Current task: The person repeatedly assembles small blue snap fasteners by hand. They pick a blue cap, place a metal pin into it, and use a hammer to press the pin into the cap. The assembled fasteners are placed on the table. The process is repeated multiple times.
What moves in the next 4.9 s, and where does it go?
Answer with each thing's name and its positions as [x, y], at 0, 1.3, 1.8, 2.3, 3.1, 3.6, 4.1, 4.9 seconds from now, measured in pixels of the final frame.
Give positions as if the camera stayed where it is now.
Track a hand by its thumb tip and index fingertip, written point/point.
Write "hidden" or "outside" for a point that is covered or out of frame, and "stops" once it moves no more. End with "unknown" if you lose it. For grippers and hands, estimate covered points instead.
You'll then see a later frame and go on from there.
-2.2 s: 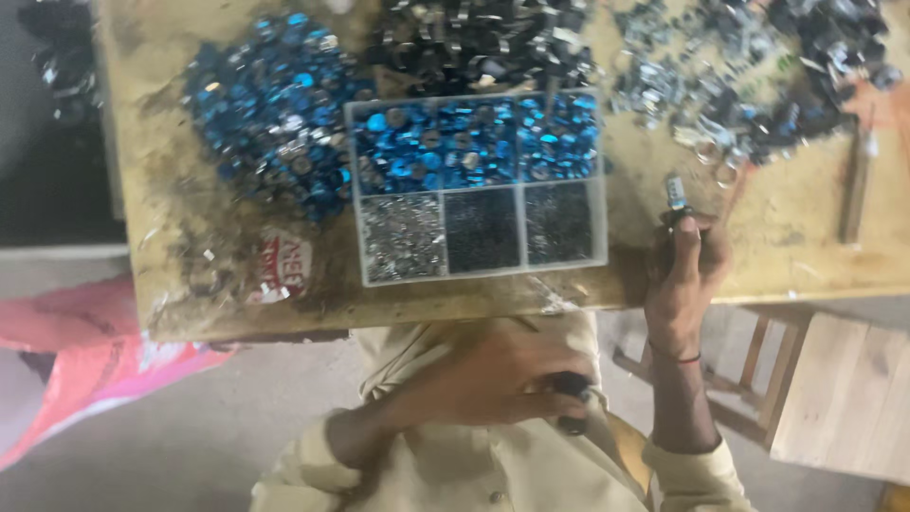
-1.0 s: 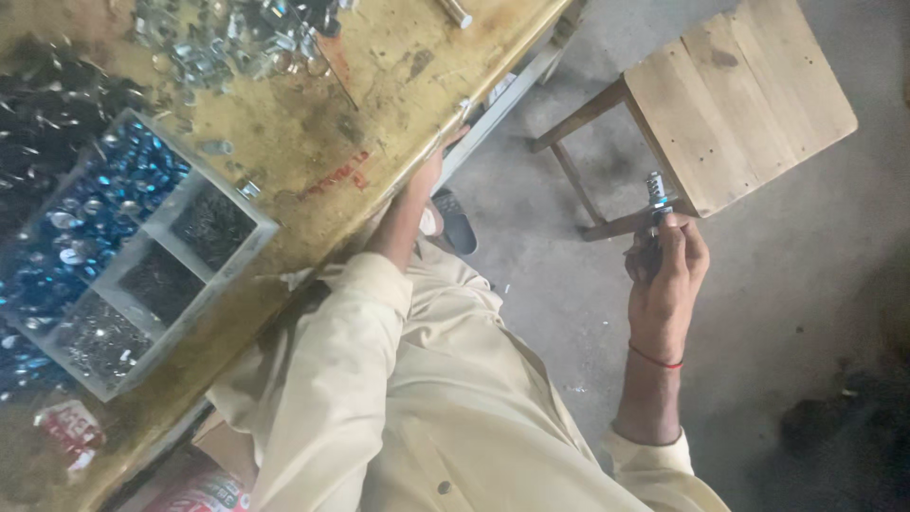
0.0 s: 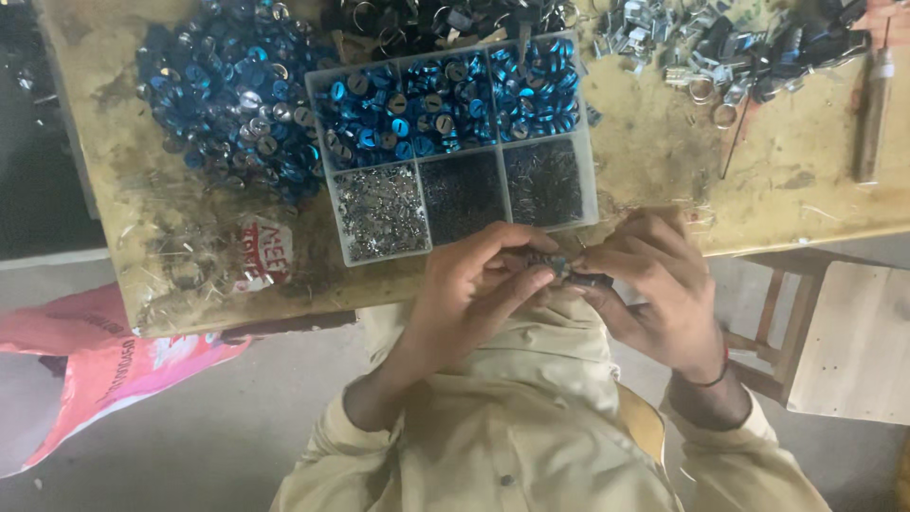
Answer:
black-headed keys on a ring: [591, 282] hidden hidden hidden [401, 221] outside hidden hidden
small metal lock cylinder: [542, 263] [441, 269] [420, 277] [362, 274] [358, 267] hidden hidden [295, 229]
blue slotted cap: [559, 266] [457, 270] [417, 271] [378, 271] [372, 261] [387, 223] [370, 225] [304, 224]
left hand: [543, 277]/[551, 250] [444, 274]/[466, 256] [439, 285]/[446, 266] [370, 278]/[387, 256] [366, 272]/[379, 243] [389, 235]/[392, 212] [363, 240]/[354, 217] [275, 241]/[304, 216]
right hand: [564, 285]/[588, 253] [538, 268]/[498, 242] [487, 287]/[425, 255] [502, 267]/[454, 253] [439, 274]/[383, 250] [414, 240]/[387, 212] [395, 246]/[377, 212] [328, 236]/[300, 207]

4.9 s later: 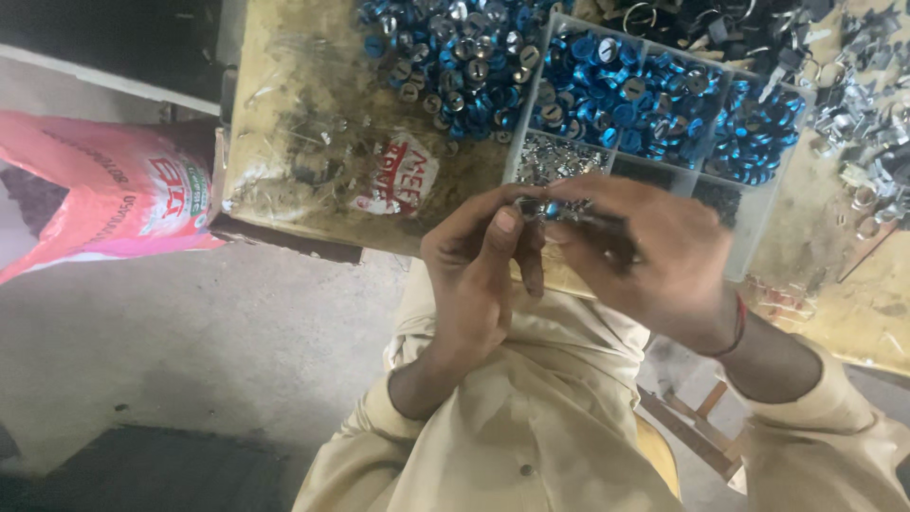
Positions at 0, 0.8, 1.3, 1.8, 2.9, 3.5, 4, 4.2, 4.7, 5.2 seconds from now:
black-headed keys on a ring: hidden [632, 259] [747, 237] [834, 220] [856, 225] [856, 225] [856, 225] [856, 225] [828, 227] [815, 326]
small metal lock cylinder: [528, 208] [551, 243] [582, 255] [595, 257] [634, 278] [626, 291] [605, 283] [602, 284] [621, 291] [635, 305]
blue slotted cap: [552, 210] hidden hidden hidden [673, 266] [641, 287] [623, 287] [625, 289] [632, 297] [648, 311]
left hand: [509, 214]/[533, 196] [536, 250]/[561, 233] [582, 255]/[597, 236] [591, 257]/[600, 245] [624, 271]/[632, 271] [615, 288]/[624, 284] [614, 294]/[627, 253] [607, 294]/[624, 270] [617, 288]/[628, 281] [632, 309]/[646, 295]
right hand: [560, 229]/[574, 197] [577, 264]/[581, 221] [600, 280]/[609, 259] [813, 237]/[819, 211] [680, 286]/[688, 254] [667, 283]/[654, 287] [644, 288]/[647, 287] [624, 293]/[635, 270] [798, 246]/[818, 233] [814, 315]/[830, 307]

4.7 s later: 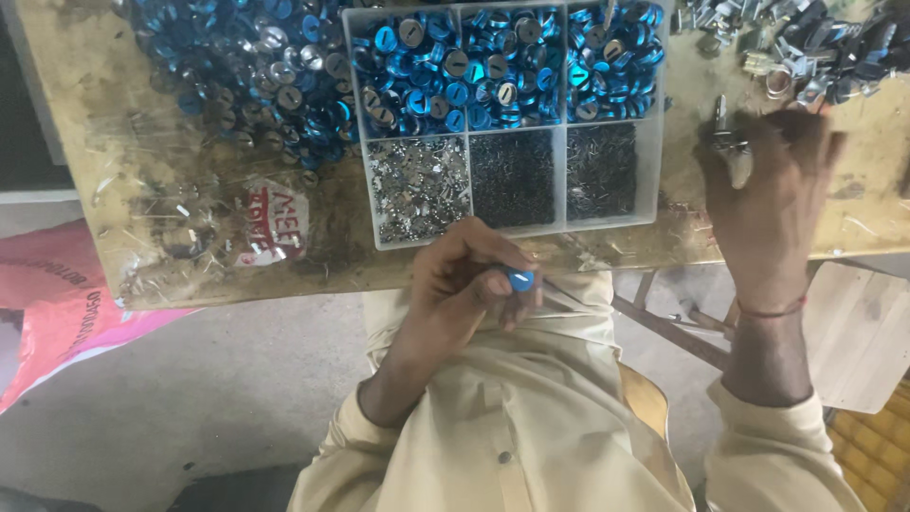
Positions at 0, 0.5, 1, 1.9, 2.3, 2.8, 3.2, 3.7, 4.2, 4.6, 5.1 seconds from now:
black-headed keys on a ring: [728, 137] [707, 262] hidden hidden hidden hidden hidden hidden hidden hidden hidden
small metal lock cylinder: [509, 277] [533, 285] [517, 282] hidden hidden hidden hidden hidden hidden hidden hidden
blue slotted cap: [522, 280] [547, 288] [536, 289] hidden hidden hidden hidden hidden hidden hidden hidden
black-headed keys on a ring: hidden hidden hidden hidden hidden hidden [744, 118] [659, 200] [575, 280] [610, 262] [656, 238]
small metal lock cylinder: hidden hidden hidden hidden hidden hidden [695, 165] [611, 216] [525, 268] [519, 281] [442, 284]
blue slotted cap: hidden hidden hidden hidden hidden hidden [710, 146] [572, 271] [546, 265] [536, 280] [458, 285]
left hand: [501, 277]/[517, 264] [531, 290]/[541, 272] [521, 283]/[534, 270] [502, 270]/[519, 234] [511, 223]/[510, 181] [498, 225]/[505, 198] [542, 235]/[554, 190] [550, 268]/[559, 248] [538, 288]/[549, 262] [530, 294]/[543, 264] [450, 291]/[467, 272]
right hand: [718, 158]/[731, 140] [724, 240]/[738, 228] [581, 274]/[551, 268] outside outside [827, 32]/[853, 16] [737, 140]/[758, 112] [581, 283]/[592, 244] [579, 283]/[569, 258] [592, 304]/[559, 272] [643, 257]/[643, 210]

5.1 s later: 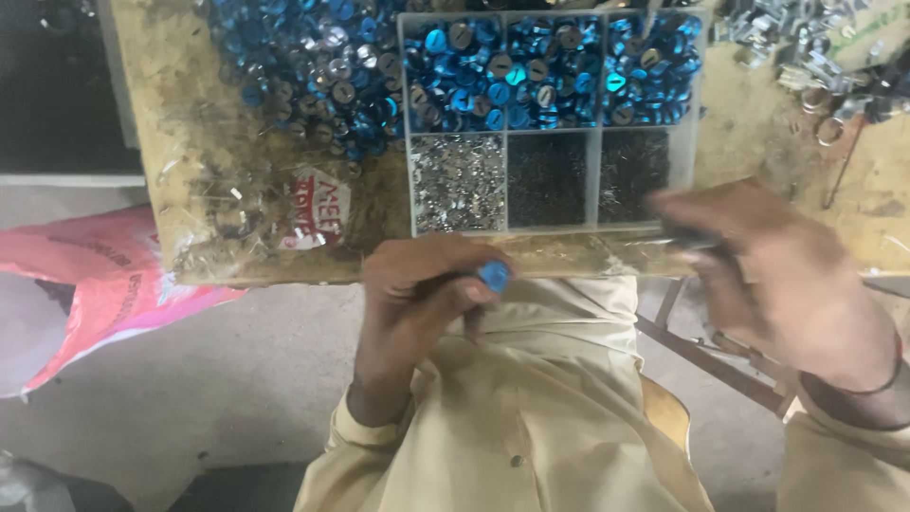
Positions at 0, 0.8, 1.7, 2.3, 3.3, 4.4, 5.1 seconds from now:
black-headed keys on a ring: [692, 238] hidden hidden [511, 225] [726, 122] stops
small metal lock cylinder: [478, 273] [499, 262] [455, 231] [426, 212] [515, 238] [553, 276] [518, 279]
blue slotted cap: [493, 274] [513, 257] [416, 183] hidden hidden [566, 265] [532, 281]
left hand: [485, 280]/[503, 262] [511, 269]/[529, 235] [411, 197]/[412, 172] [410, 221]/[433, 193] [509, 237]/[520, 228] [538, 286]/[546, 279] [528, 289]/[532, 231]
right hand: [677, 258]/[679, 210] [578, 301]/[548, 259] [459, 218]/[429, 159] [472, 215]/[431, 181] [786, 123]/[786, 91] [583, 261]/[574, 256] [545, 280]/[556, 241]

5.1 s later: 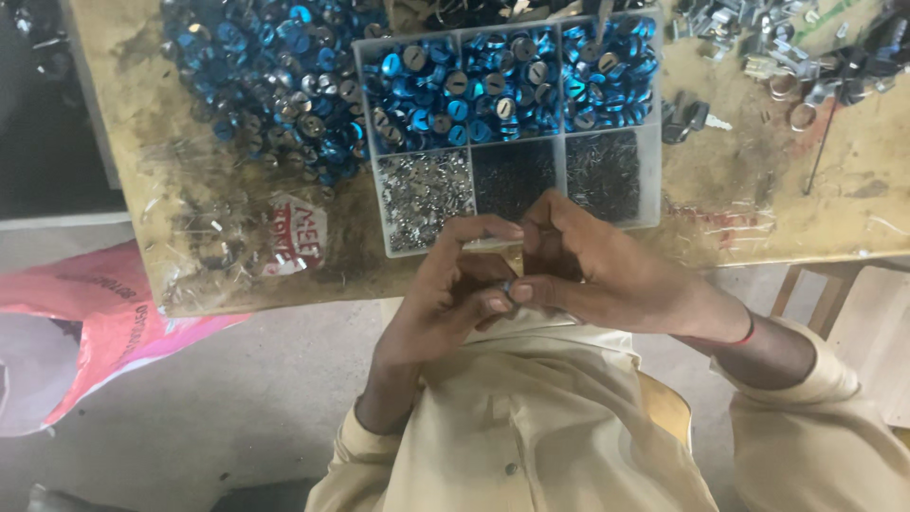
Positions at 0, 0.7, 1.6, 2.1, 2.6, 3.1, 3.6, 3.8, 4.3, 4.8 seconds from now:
black-headed keys on a ring: [687, 119] [680, 133] hidden hidden hidden hidden [616, 287] [585, 277] hidden hidden
small metal lock cylinder: [496, 289] [519, 275] [531, 282] [538, 285] [523, 296] [519, 289] [511, 288] [515, 288] hidden hidden
blue slotted cap: [510, 290] [537, 281] [549, 286] [555, 289] [541, 306] [539, 294] [528, 293] [530, 290] hidden hidden
left hand: [508, 298]/[507, 240] [524, 279]/[540, 262] [535, 276]/[539, 259] [540, 287]/[544, 270] [536, 304]/[546, 258] [528, 299]/[544, 258] [514, 296]/[528, 277] [522, 293]/[534, 275] [520, 292]/[521, 253] [330, 277]/[299, 214]
right hand: [523, 288]/[532, 249] [681, 157]/[686, 127] [595, 276]/[567, 261] [591, 288]/[565, 267] [563, 303]/[541, 276] [566, 297]/[531, 272] [608, 276]/[590, 237] [584, 271]/[567, 239] [544, 322]/[497, 274] [761, 32]/outside

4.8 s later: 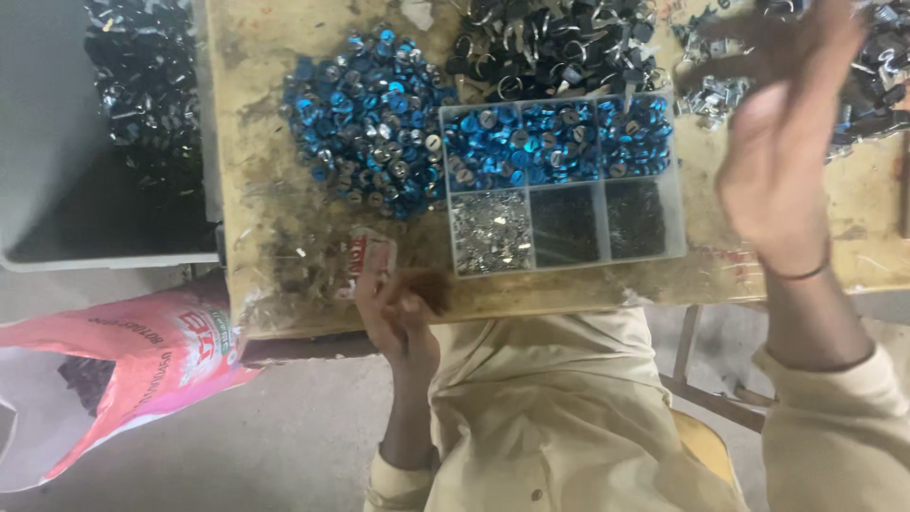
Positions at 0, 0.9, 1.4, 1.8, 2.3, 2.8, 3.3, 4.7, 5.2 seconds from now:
left hand: [412, 299]/[381, 247] [384, 276]/[345, 261] [345, 269]/[316, 262] [366, 255]/[333, 254] [362, 257]/[332, 254] [350, 268]/[333, 260] [359, 272]/[345, 266] [399, 267]/[386, 258] [516, 263]/[487, 224]
right hand: [772, 102]/[819, 17] [792, 227]/[794, 208] [726, 243]/[738, 234] [729, 241]/[749, 219] [721, 246]/[730, 228] [726, 247]/[734, 225] outside outside outside

